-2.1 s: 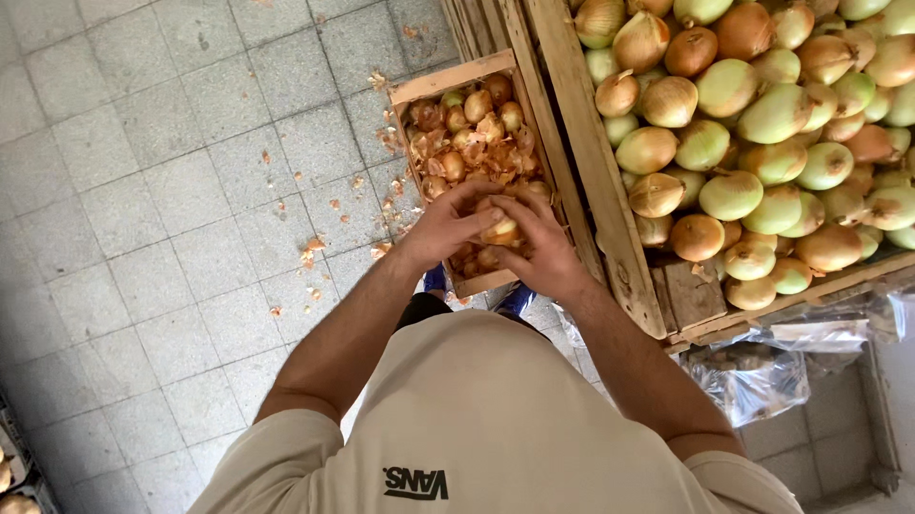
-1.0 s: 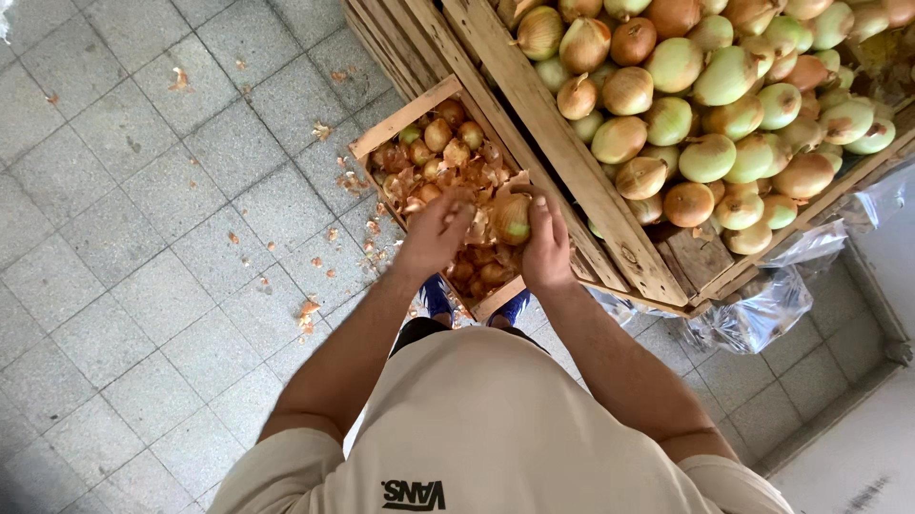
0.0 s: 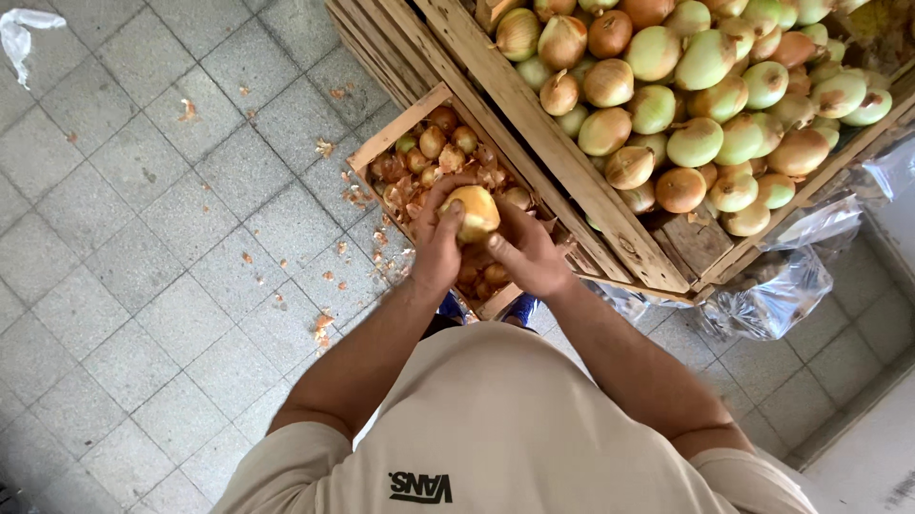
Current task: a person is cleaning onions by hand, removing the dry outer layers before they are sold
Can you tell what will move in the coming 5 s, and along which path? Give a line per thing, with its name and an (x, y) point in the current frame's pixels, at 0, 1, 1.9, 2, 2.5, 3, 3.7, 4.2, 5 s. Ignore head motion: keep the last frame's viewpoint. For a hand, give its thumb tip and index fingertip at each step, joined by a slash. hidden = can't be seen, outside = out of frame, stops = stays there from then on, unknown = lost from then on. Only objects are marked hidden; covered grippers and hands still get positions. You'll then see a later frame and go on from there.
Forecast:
large yellow-green onion: (470, 213) (512, 217) (532, 218) (533, 219) (492, 216) (492, 228) (562, 251) (570, 241) (522, 210)
left hand: (461, 207)/(471, 179) (508, 248)/(493, 245) (515, 245)/(508, 201) (518, 232)/(515, 205) (499, 244)/(489, 185) (488, 213)/(492, 189) (564, 240)/(563, 230) (548, 231)/(545, 220) (507, 222)/(494, 221)
right hand: (474, 244)/(471, 199) (542, 205)/(527, 185) (540, 227)/(544, 185) (533, 240)/(541, 186) (531, 238)/(525, 218) (537, 233)/(520, 211) (549, 293)/(553, 219) (563, 278)/(572, 210) (524, 240)/(519, 182)

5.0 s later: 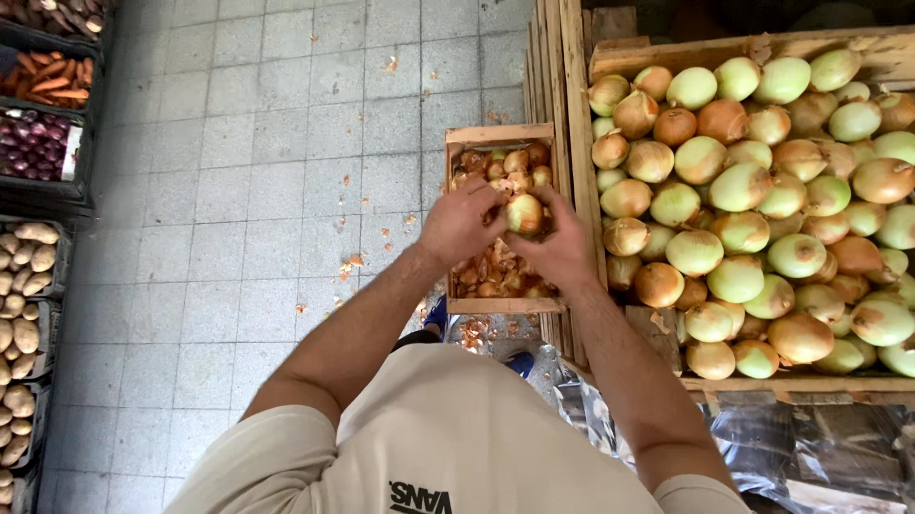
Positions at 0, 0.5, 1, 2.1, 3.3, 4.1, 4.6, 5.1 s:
large yellow-green onion: (523, 214) (521, 213) (517, 211) (520, 212) (534, 212) (530, 220) (540, 220) (499, 206)
left hand: (506, 214)/(497, 207) (497, 212)/(510, 178) (510, 219)/(502, 198) (511, 209)/(514, 193) (504, 205)/(514, 189) (500, 208)/(495, 200) (498, 194)/(509, 183) (486, 188)/(488, 189)
right hand: (509, 237)/(536, 194) (508, 230)/(540, 196) (503, 228)/(525, 192) (507, 230)/(531, 192) (527, 228)/(548, 190) (521, 240)/(543, 196) (522, 247)/(565, 194) (473, 234)/(521, 189)

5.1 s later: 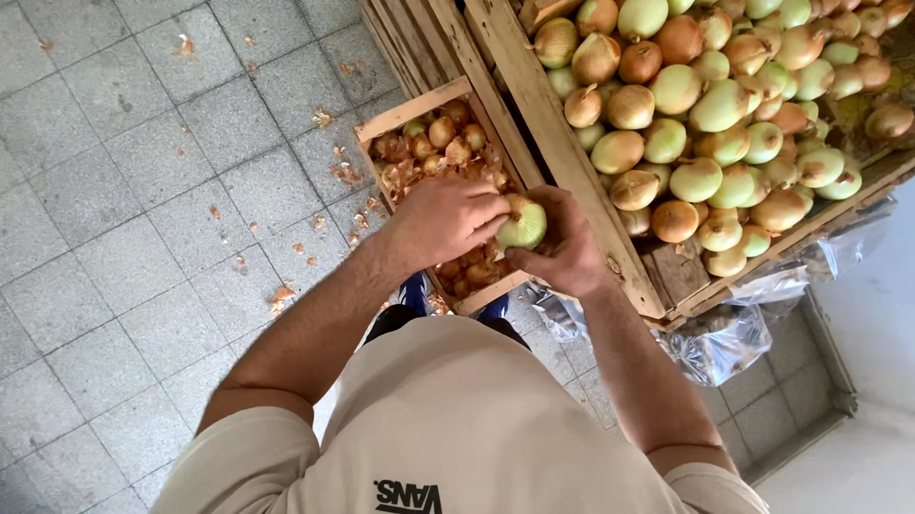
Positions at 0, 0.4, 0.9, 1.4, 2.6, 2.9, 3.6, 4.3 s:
large yellow-green onion: (520, 224) (521, 231) (531, 223) (520, 221) (532, 241) (536, 243) (555, 243) (546, 245)
left hand: (505, 215)/(504, 213) (504, 223)/(502, 214) (464, 196)/(464, 193) (500, 206)/(501, 203) (519, 221)/(522, 212) (519, 215)/(515, 213) (481, 207)/(502, 215) (566, 272)/(535, 200)
right hand: (499, 261)/(528, 194) (491, 264)/(523, 200) (513, 255)/(545, 201) (490, 253)/(549, 197) (499, 265)/(538, 208) (501, 265)/(551, 209) (595, 244)/(546, 221) (575, 231)/(535, 203)

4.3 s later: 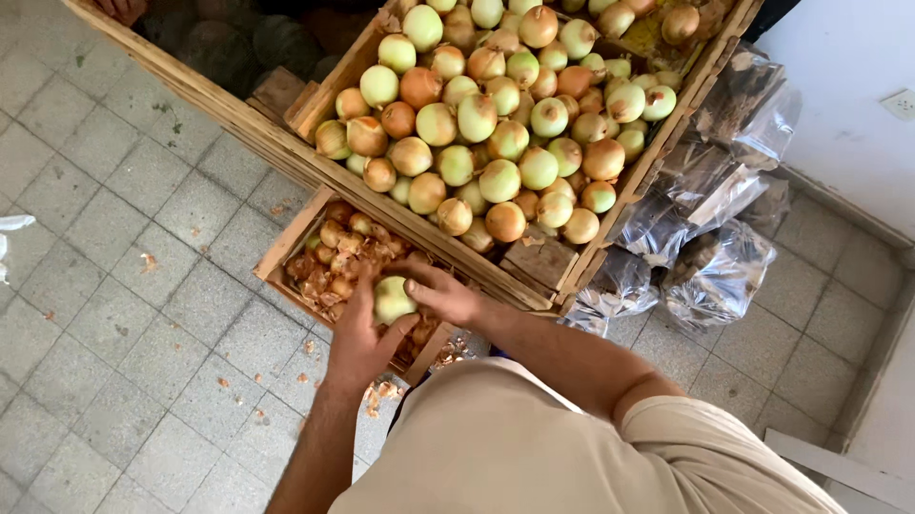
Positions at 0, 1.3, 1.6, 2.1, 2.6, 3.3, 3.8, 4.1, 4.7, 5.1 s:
golden onion: hidden (402, 316) (397, 291) (394, 287) (350, 295) (378, 312) (379, 330) (349, 299) (380, 329) (377, 332)
left hand: (417, 315)/(369, 267) (389, 301)/(401, 310) (369, 299)/(342, 282) (426, 309)/(392, 257) (351, 289)/(341, 260) (332, 289)/(346, 273) (439, 369)/(367, 246) (396, 304)/(345, 256) (356, 322)/(376, 314) (368, 349)/(312, 340)
right hand: (398, 280)/(377, 267) (408, 302)/(410, 280) (383, 287)/(389, 285) (392, 261)/(401, 289) (386, 261)/(378, 268) (393, 286)/(372, 300) (379, 296)/(388, 320) (413, 258)/(397, 243) (397, 332)/(364, 294) (399, 365)/(377, 285)

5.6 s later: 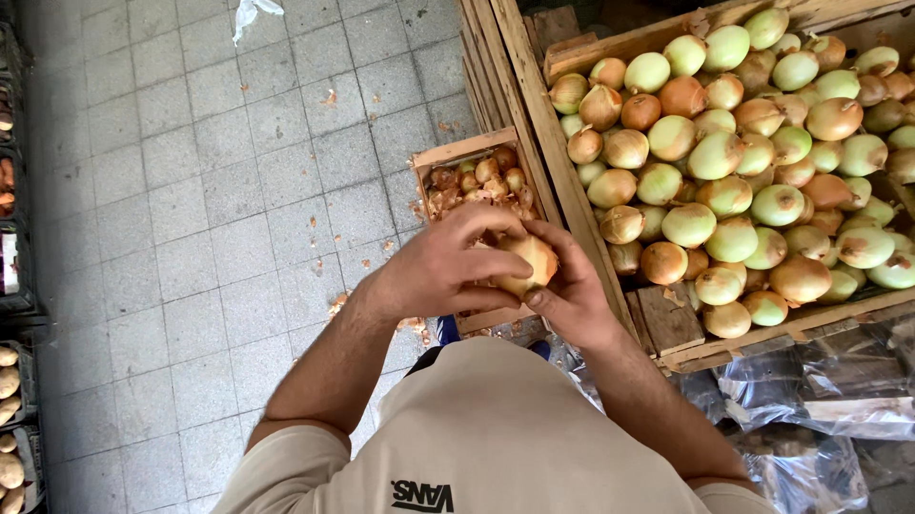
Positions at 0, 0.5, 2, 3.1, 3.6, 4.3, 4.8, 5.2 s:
golden onion: (525, 266) (529, 268) (556, 230) (555, 219) (580, 233) hidden hidden hidden
left hand: (518, 302)/(533, 266) (519, 293)/(526, 255) (542, 254)/(522, 241) (542, 244)/(534, 223) (564, 263)/(559, 252) (482, 294)/(473, 284) (446, 248)/(458, 234) (469, 235)/(468, 218)
right hand: (520, 294)/(526, 222) (545, 280)/(530, 230) (591, 220)/(558, 206) (585, 217)/(578, 210) (611, 229)/(601, 216) (834, 255)/(802, 240) (624, 287)/(623, 292) (620, 284)/(624, 293)

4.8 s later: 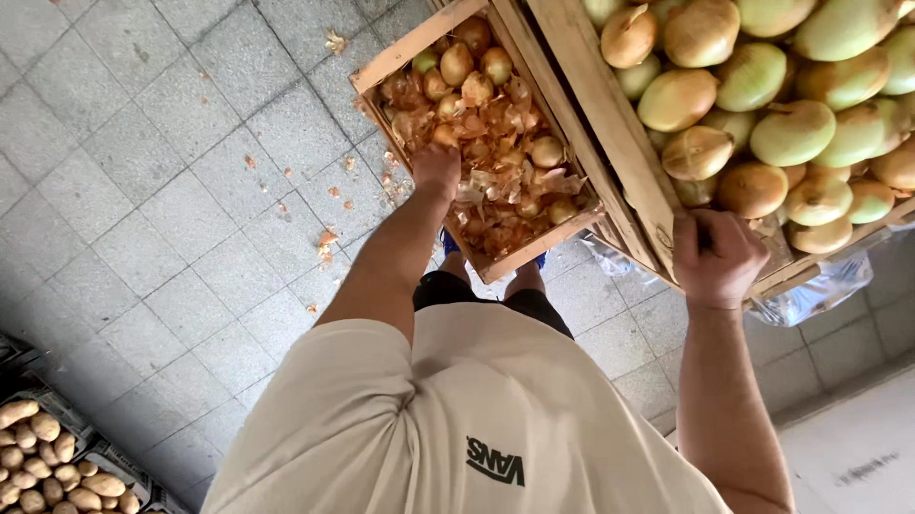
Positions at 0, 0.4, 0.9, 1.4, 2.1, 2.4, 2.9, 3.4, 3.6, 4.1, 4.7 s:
orange-brown onion: hidden hidden (463, 164) (531, 206) (684, 259) (711, 239) (704, 310) (673, 247) (669, 240) (667, 202) (657, 269)
left hand: (435, 179)/(443, 155) (460, 156)/(450, 133) (479, 187)/(461, 139) (501, 183)/(521, 174) (622, 189)/(620, 241) (710, 325)/(667, 217) (717, 334)/(759, 320) (675, 308)/(702, 285) (659, 299)/(664, 280) (606, 282)/(581, 182) (668, 274)/(656, 265)
right hand: (690, 214)/(689, 220) (684, 212)/(690, 221) (688, 205)/(672, 219) (498, 236)/(522, 160) (626, 294)/(729, 199) (810, 231)/(710, 191) (808, 312)/(718, 216) (702, 234)/(695, 156) (703, 240)/(691, 158) (769, 183)/(650, 157) (633, 273)/(643, 192)

